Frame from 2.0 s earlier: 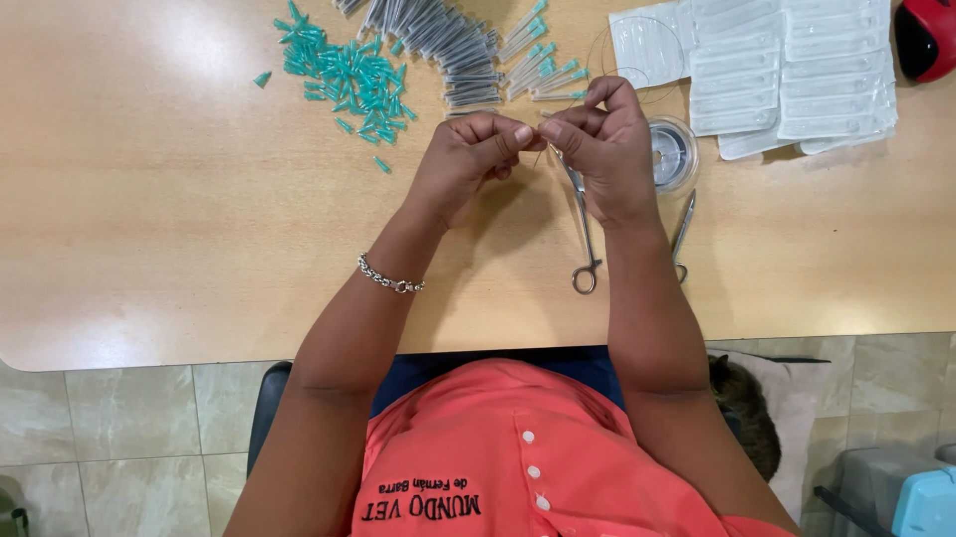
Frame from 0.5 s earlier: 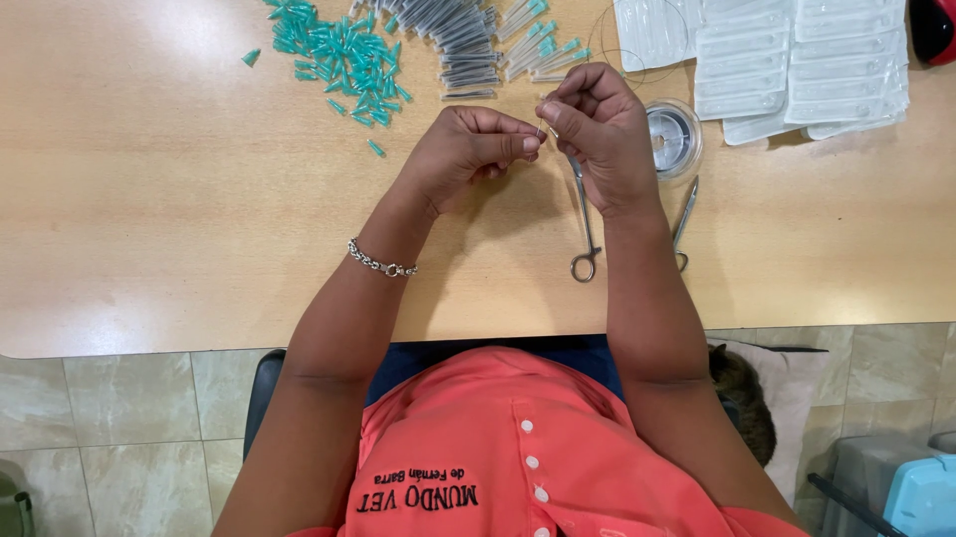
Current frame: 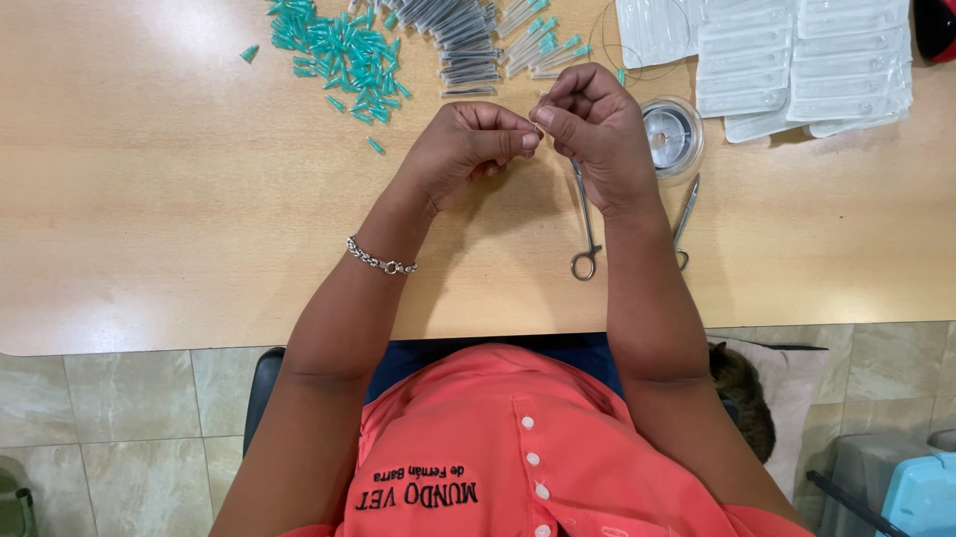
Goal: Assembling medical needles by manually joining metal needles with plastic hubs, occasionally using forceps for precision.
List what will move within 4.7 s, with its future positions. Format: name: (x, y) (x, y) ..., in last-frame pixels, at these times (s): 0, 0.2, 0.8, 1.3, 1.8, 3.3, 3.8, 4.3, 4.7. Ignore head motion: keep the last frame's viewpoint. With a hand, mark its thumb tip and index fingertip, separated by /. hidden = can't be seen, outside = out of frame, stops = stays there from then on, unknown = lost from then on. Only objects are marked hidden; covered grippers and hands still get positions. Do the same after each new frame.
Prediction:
curved steel forceps: (583, 209) (583, 209) (583, 209) (583, 209) (583, 209) (584, 200) (568, 217) (566, 220) (597, 218)
thin metal needle: (532, 148) (532, 149) (531, 150) (536, 147) (536, 146) (539, 142) (536, 148) (530, 156) (560, 143)
black suture thread strand: (600, 30) (596, 33) (595, 36) (594, 35) (595, 36) (595, 38) (598, 37) (595, 35) (593, 53)
left hand: (537, 141)/(532, 140) (538, 142)/(531, 143) (538, 143)/(531, 143) (539, 143)/(531, 145) (540, 145)/(532, 145) (536, 143)/(530, 136) (538, 144)/(532, 137) (538, 144)/(533, 136) (558, 159)/(552, 149)
right hand: (538, 113)/(558, 98) (546, 103)/(557, 88) (541, 108)/(559, 91) (542, 105)/(560, 88) (545, 103)/(563, 87) (574, 273)/(610, 225) (573, 288)/(616, 235) (590, 292)/(612, 262) (547, 308)/(557, 275)

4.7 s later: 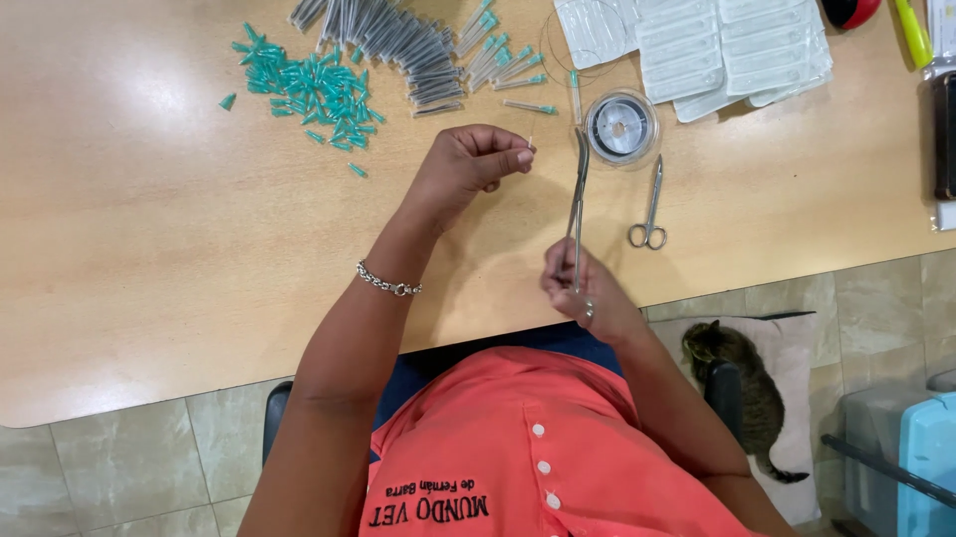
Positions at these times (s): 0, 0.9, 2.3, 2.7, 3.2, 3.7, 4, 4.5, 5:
curved steel forceps: (577, 209) (552, 206) (557, 209) (561, 214) (551, 230) (554, 206) (554, 199) stops
thin metal needle: (532, 143) (546, 174) (548, 175) (547, 161) (514, 126) (547, 157) (550, 168) stops
black suture thread strand: (548, 60) (561, 90) (560, 91) (565, 99) (555, 68) (556, 74) (565, 84) (584, 97) (581, 98)
left hand: (532, 158)/(526, 151) (545, 182)/(546, 170) (543, 185)/(547, 170) (541, 171)/(543, 160) (513, 133)/(512, 126) (539, 159)/(540, 151) (543, 172)/(547, 163) (537, 174)/(542, 160) (536, 176)/(543, 161)
right hand: (545, 299)/(549, 268) (598, 279)/(530, 283) (562, 272)/(556, 297) (600, 274)/(534, 288) (589, 303)/(528, 304) (600, 272)/(522, 281) (610, 267)/(527, 278) (594, 265)/(538, 282) (592, 265)/(541, 284)

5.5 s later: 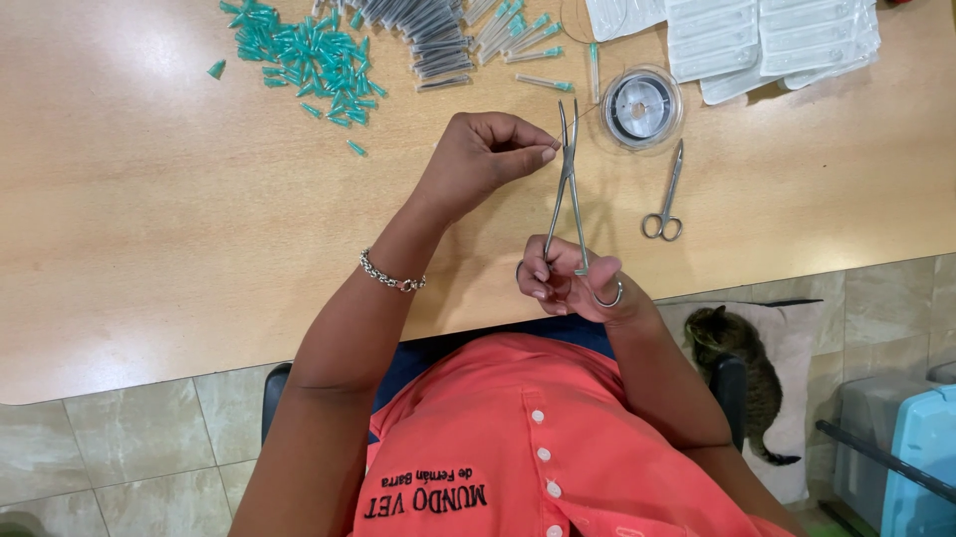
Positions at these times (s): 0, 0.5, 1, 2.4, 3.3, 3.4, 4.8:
curved steel forceps: (568, 191) (567, 191) (564, 192) (578, 188) (572, 221) (572, 221) (576, 228)
thin metal needle: (562, 148) (562, 156) (562, 158) (561, 145) (547, 153) (547, 153) (548, 162)
black suture thread strand: (603, 67) (602, 68) (600, 68) (578, 66) (574, 66) (574, 67) (594, 76)
left hand: (553, 156)/(557, 142) (557, 165)/(559, 150) (555, 169)/(558, 153) (552, 162)/(556, 143) (545, 165)/(546, 150) (545, 165)/(545, 151) (544, 175)/(546, 158)
right hand: (627, 264)/(537, 275) (633, 269)/(538, 278) (629, 270)/(538, 280) (617, 260)/(553, 276) (551, 295)/(581, 291) (550, 295)/(581, 292) (547, 308)/(578, 301)

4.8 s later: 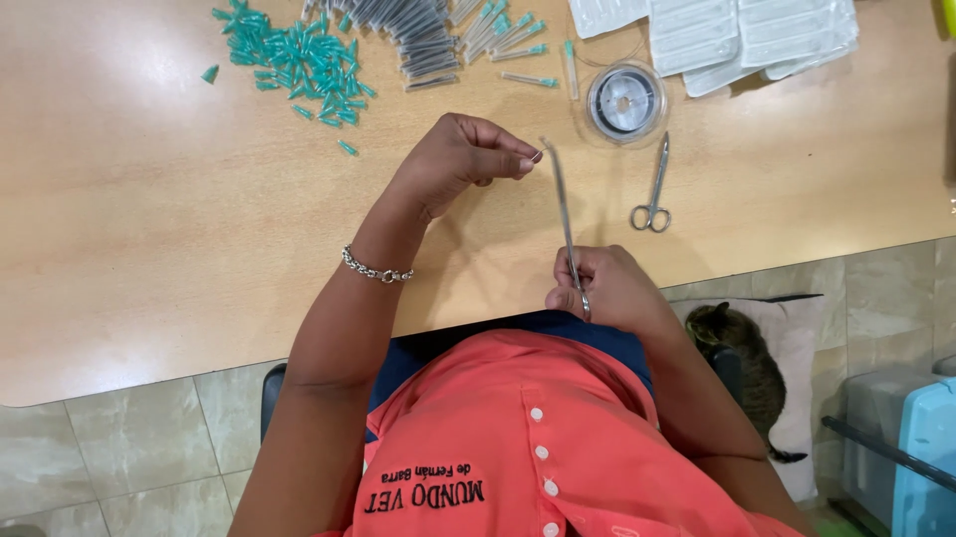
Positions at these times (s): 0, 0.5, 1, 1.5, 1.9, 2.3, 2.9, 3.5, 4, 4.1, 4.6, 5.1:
curved steel forceps: (566, 222) (563, 222) (545, 197) (547, 180) stops
thin metal needle: (535, 157) (505, 119) (543, 209) (553, 233) (562, 221) (546, 161) (531, 169) (511, 167) (511, 171) (527, 188) (521, 184) (536, 193)
black suture thread strand: (575, 72) (544, 61) (602, 150) (613, 167) (575, 215) (559, 183) (549, 186) (519, 192) (517, 195) (532, 192) (525, 192) (544, 178)
left hand: (531, 169)/(533, 153) (502, 131)/(500, 118) (538, 216)/(539, 206) (546, 239)/(548, 233) (553, 236)/(555, 228) (530, 176)/(543, 157) (528, 197)/(534, 165) (510, 181)/(510, 141) (512, 186)/(510, 170) (522, 198)/(522, 209) (520, 188)/(519, 173) (535, 207)/(539, 185)
right hand: (540, 301)/(570, 293) (583, 293)/(616, 243) (588, 253)/(603, 209) (595, 213)/(594, 222) (590, 198)/(586, 207) (573, 181)/(576, 188) (560, 183)/(559, 184) (539, 193)/(539, 198) (536, 196)/(537, 203) (542, 191)/(542, 195) (538, 192)/(537, 197) (553, 164)/(554, 165)

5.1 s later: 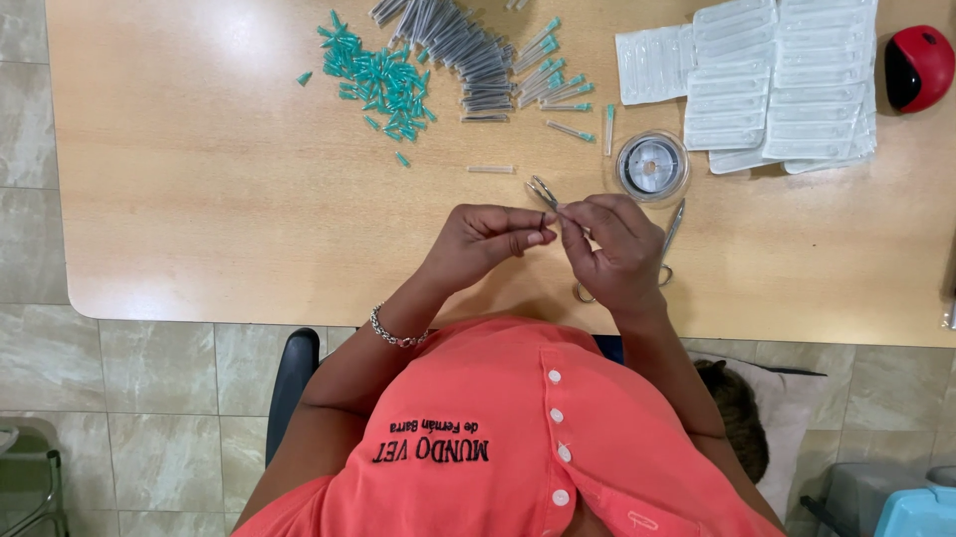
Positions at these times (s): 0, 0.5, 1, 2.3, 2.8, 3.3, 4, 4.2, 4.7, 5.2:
thin metal needle: (547, 228) (547, 209) (550, 213) (552, 217) (543, 221) (536, 225) (551, 209) stops
black suture thread strand: (556, 218) (550, 217) (557, 221) (556, 219) (544, 228) (539, 228) (556, 209) stops
clear plastic needle cap: (490, 169) (490, 169) (490, 169) (490, 169) (490, 169) (490, 169) (499, 166) (510, 176) (537, 203) (539, 204)
left hand: (544, 240)/(552, 222) (545, 216)/(550, 194) (550, 220)/(550, 195) (536, 223)/(534, 182) (535, 224)/(530, 185) (527, 231)/(523, 195) (499, 167)/(500, 156) (509, 176)/(511, 171) (534, 203)/(538, 200) (540, 204)/(545, 201)
right hand: (565, 209)/(565, 209) (566, 212)/(559, 217) (565, 224)/(564, 227) (561, 214)/(561, 215) (537, 233)/(542, 184) (541, 227)/(537, 221) (564, 203)/(560, 205) (569, 201)/(567, 203) stops

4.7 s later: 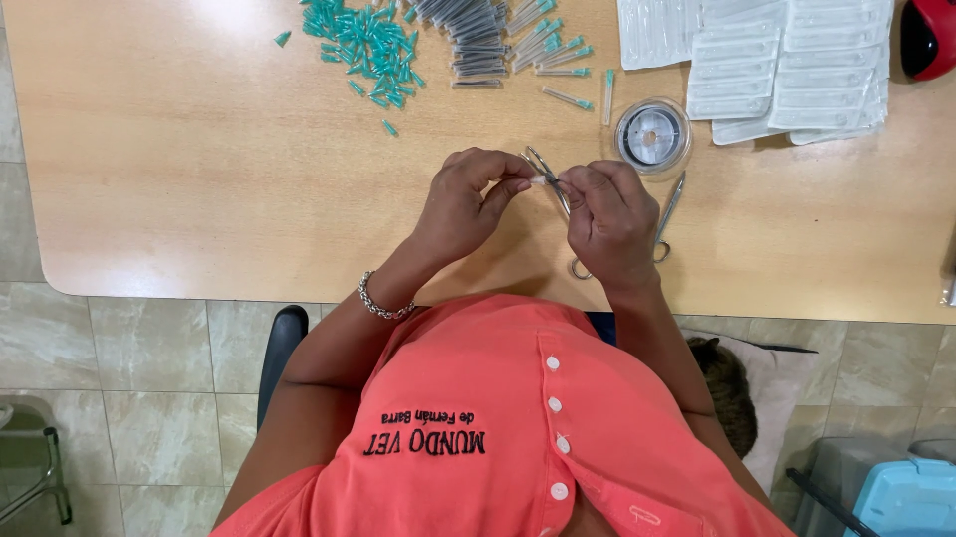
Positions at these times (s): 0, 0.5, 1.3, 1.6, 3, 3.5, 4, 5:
clear plastic needle cap: (530, 179) (533, 180) (543, 185) (548, 194) (547, 202) (544, 202) (557, 193) hidden
left hand: (528, 179)/(531, 176) (534, 180)/(539, 177) (537, 184)/(540, 181) (540, 190)/(544, 188) (541, 213)/(543, 207) (538, 197)/(554, 200) (539, 195)/(557, 191) (476, 18)/(479, 14)
right hand: (568, 176)/(568, 177) (566, 175)/(567, 177) (553, 190)/(557, 180) (545, 203)/(558, 165) (543, 210)/(551, 197) (547, 207)/(556, 195) (562, 193)/(575, 186) (600, 188)/(604, 185)

